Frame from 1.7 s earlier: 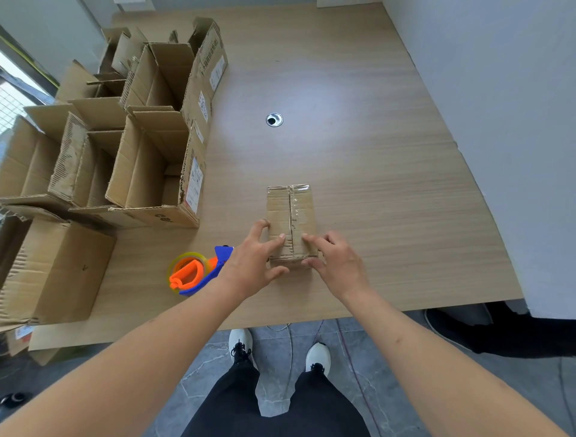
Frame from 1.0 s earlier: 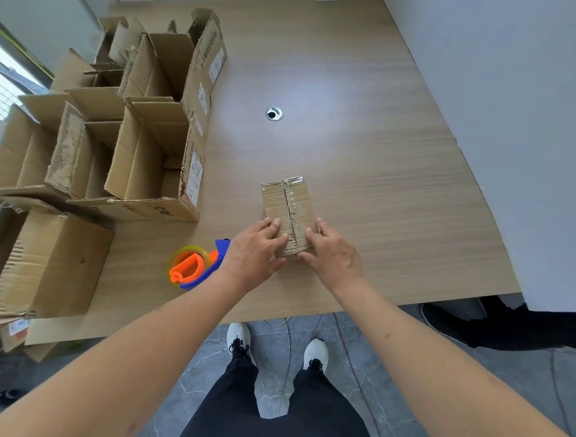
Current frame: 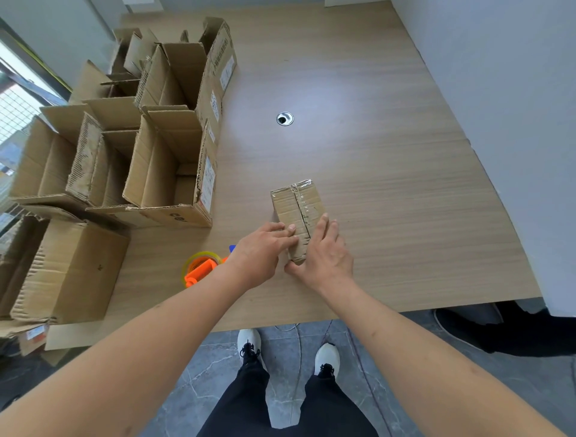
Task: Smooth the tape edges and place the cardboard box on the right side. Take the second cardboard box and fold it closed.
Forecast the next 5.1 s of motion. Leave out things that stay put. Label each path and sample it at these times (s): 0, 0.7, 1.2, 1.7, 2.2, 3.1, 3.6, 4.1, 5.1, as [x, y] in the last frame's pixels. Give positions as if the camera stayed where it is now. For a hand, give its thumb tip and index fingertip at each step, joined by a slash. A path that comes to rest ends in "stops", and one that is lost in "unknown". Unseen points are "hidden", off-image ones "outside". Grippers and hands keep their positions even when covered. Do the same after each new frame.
small taped cardboard box: [300, 219] [301, 218] [341, 184] [443, 165] [475, 161] [428, 94] [437, 90] [439, 95] [439, 95]
left hand: [269, 253]/[296, 235] [262, 238]/[268, 207] [286, 189]/[293, 161] [430, 169]/[426, 137] [473, 153]/[465, 126] [417, 92]/[407, 80] [421, 91]/[412, 77] [402, 98]/[389, 78] [234, 267]/[212, 247]
right hand: [285, 263]/[330, 214] [282, 240]/[319, 200] [320, 204]/[357, 154] [467, 187]/[504, 131] [506, 173]/[535, 124] [434, 89]/[451, 68] [437, 85]/[447, 71] [434, 76]/[431, 64] [268, 242]/[263, 217]

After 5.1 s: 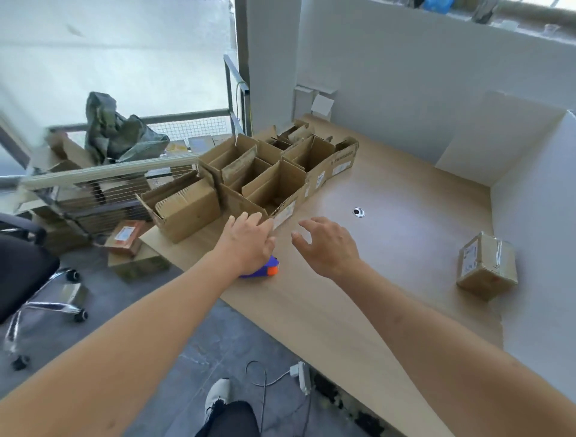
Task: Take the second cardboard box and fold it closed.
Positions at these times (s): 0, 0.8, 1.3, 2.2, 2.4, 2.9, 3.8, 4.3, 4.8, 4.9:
oblong cardboard box with frayed flaps: [183, 205] [183, 205] [186, 207] [183, 210] [192, 206] [244, 221] [317, 283] [318, 278] stops
left hand: [272, 236]/[268, 225] [149, 198]/[154, 186] [152, 192]/[168, 186] [153, 189]/[169, 186] [163, 182]/[177, 178] [223, 194]/[231, 189] [293, 256]/[311, 253] [306, 256]/[314, 251] [304, 261]/[313, 254] [308, 266]/[313, 252]
right hand: [295, 230]/[301, 225] [161, 193]/[173, 192] [188, 185]/[187, 182] [179, 216]/[177, 213] [187, 216]/[185, 212] [246, 239]/[248, 235] [323, 301]/[324, 293] [318, 296]/[325, 277] [318, 301]/[317, 298] [318, 297]/[323, 295]

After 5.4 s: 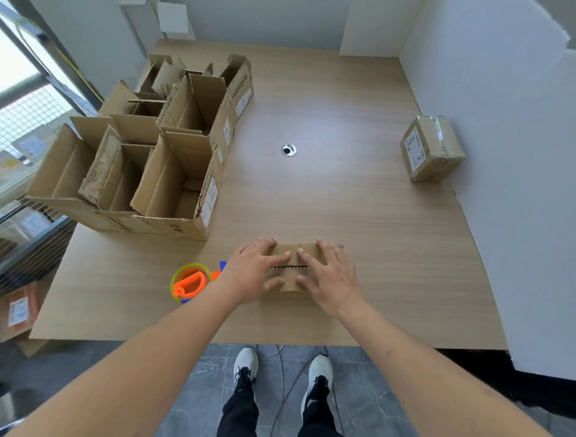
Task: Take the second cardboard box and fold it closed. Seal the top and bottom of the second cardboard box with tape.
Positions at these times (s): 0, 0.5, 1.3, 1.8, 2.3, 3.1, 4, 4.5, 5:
oblong cardboard box with frayed flaps: [293, 268] [279, 258] [261, 273] [272, 275] [272, 275] [272, 275] [275, 272] [266, 273] [265, 273]
blue and orange tape dispenser: [196, 282] [204, 280] [224, 254] [247, 262] [250, 262] [255, 262] [257, 264] [258, 274] [183, 270]
left hand: [284, 277]/[289, 251] [218, 297]/[205, 264] [216, 270]/[238, 235] [217, 276]/[263, 255] [251, 279]/[273, 247] [252, 267]/[275, 242] [254, 269]/[278, 244] [263, 266]/[287, 245] [189, 262]/[210, 251]
right hand: [299, 275]/[301, 251] [283, 266]/[287, 240] [281, 276]/[275, 249] [286, 266]/[279, 251] [287, 259]/[282, 259] [328, 269]/[330, 272] [314, 268]/[327, 247] [306, 258]/[307, 241] [307, 257]/[308, 240]

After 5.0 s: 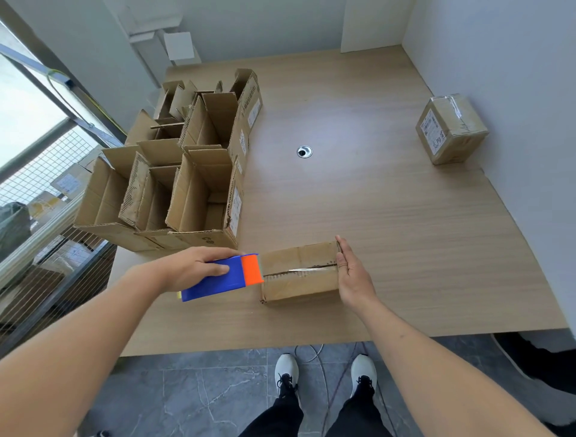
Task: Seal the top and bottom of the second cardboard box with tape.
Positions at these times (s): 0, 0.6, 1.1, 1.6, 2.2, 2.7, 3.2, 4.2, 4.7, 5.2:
oblong cardboard box with frayed flaps: [300, 272] [326, 271] [324, 268] [325, 268] [327, 268] [328, 269] [317, 257] [320, 253] stops
blue and orange tape dispenser: [222, 277] [254, 285] [241, 291] [242, 296] [260, 289] [246, 284] [248, 258] [273, 277] [276, 284] [288, 295]
left hand: [227, 269]/[244, 257] [257, 275]/[273, 262] [242, 282]/[260, 262] [250, 283]/[271, 267] [268, 271]/[280, 263] [249, 267]/[259, 249] [246, 245]/[255, 219] [266, 280]/[288, 242] [265, 290]/[288, 248] [280, 291]/[306, 263]
right hand: [339, 252]/[337, 236] [308, 267]/[323, 239] [306, 264]/[324, 233] [306, 263]/[324, 233] [306, 264]/[323, 233] [304, 265]/[321, 234] [291, 299]/[286, 256] [301, 258]/[297, 261] [305, 268]/[299, 269] [317, 273]/[312, 267]

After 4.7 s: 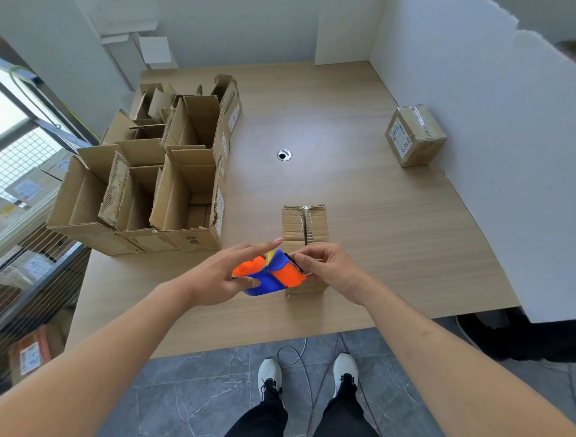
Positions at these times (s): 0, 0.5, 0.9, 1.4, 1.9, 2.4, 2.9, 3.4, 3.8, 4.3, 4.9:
oblong cardboard box with frayed flaps: [305, 247] [305, 247] [305, 247] [305, 247] [306, 241] [305, 238] [304, 238] [305, 238] [304, 237] [311, 238] [319, 247]
blue and orange tape dispenser: [268, 273] [280, 283] [252, 288] [253, 282] [262, 279] [274, 287] [252, 297] [258, 297] [259, 295] [255, 266] [248, 257]
left hand: [257, 280]/[279, 238] [272, 280]/[296, 251] [252, 276]/[275, 259] [257, 269]/[277, 257] [266, 264]/[287, 252] [272, 276]/[292, 261] [251, 287]/[270, 268] [261, 280]/[274, 267] [261, 276]/[270, 265] [249, 258]/[263, 235] [243, 260]/[252, 227]
right hand: [295, 257]/[289, 259] [306, 262]/[301, 257] [346, 270]/[345, 269] [333, 275]/[333, 268] [316, 278]/[325, 265] [314, 269]/[316, 240] [307, 267]/[314, 238] [299, 276]/[314, 238] [296, 278]/[314, 242] [328, 273]/[320, 232] [299, 271]/[304, 251]

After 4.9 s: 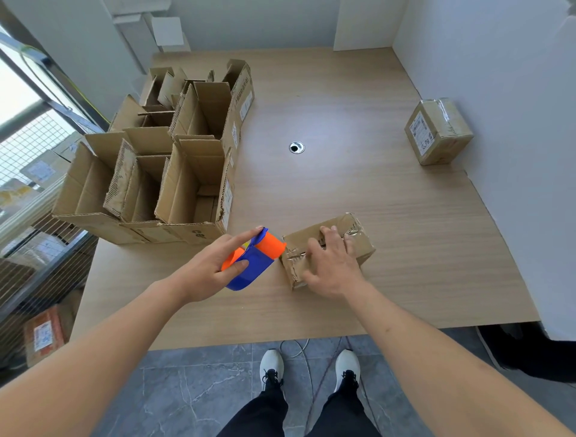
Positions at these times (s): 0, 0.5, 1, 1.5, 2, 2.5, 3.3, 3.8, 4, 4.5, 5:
oblong cardboard box with frayed flaps: [328, 249] [308, 240] [310, 242] [310, 242] [310, 242] [310, 242] [310, 242] [310, 242] [310, 242] [323, 230] [323, 225]
blue and orange tape dispenser: [253, 259] [254, 272] [265, 281] [277, 287] [282, 289] [282, 298] [235, 275] [244, 268] [248, 267] [286, 277] [286, 277]
left hand: [248, 261]/[259, 227] [242, 275]/[267, 244] [251, 282]/[277, 251] [261, 289]/[291, 260] [266, 290]/[298, 261] [288, 289]/[305, 259] [248, 272]/[265, 252] [261, 264]/[276, 245] [263, 264]/[278, 244] [295, 268]/[304, 247] [292, 268]/[302, 249]
right hand: [305, 273]/[312, 252] [306, 281]/[300, 268] [291, 259]/[286, 267] [301, 268]/[297, 271] [315, 264]/[310, 268] [316, 278]/[316, 279] [343, 283]/[343, 283] [332, 279]/[334, 272] [332, 275]/[339, 261] [342, 271]/[344, 256] [320, 252]/[334, 222]

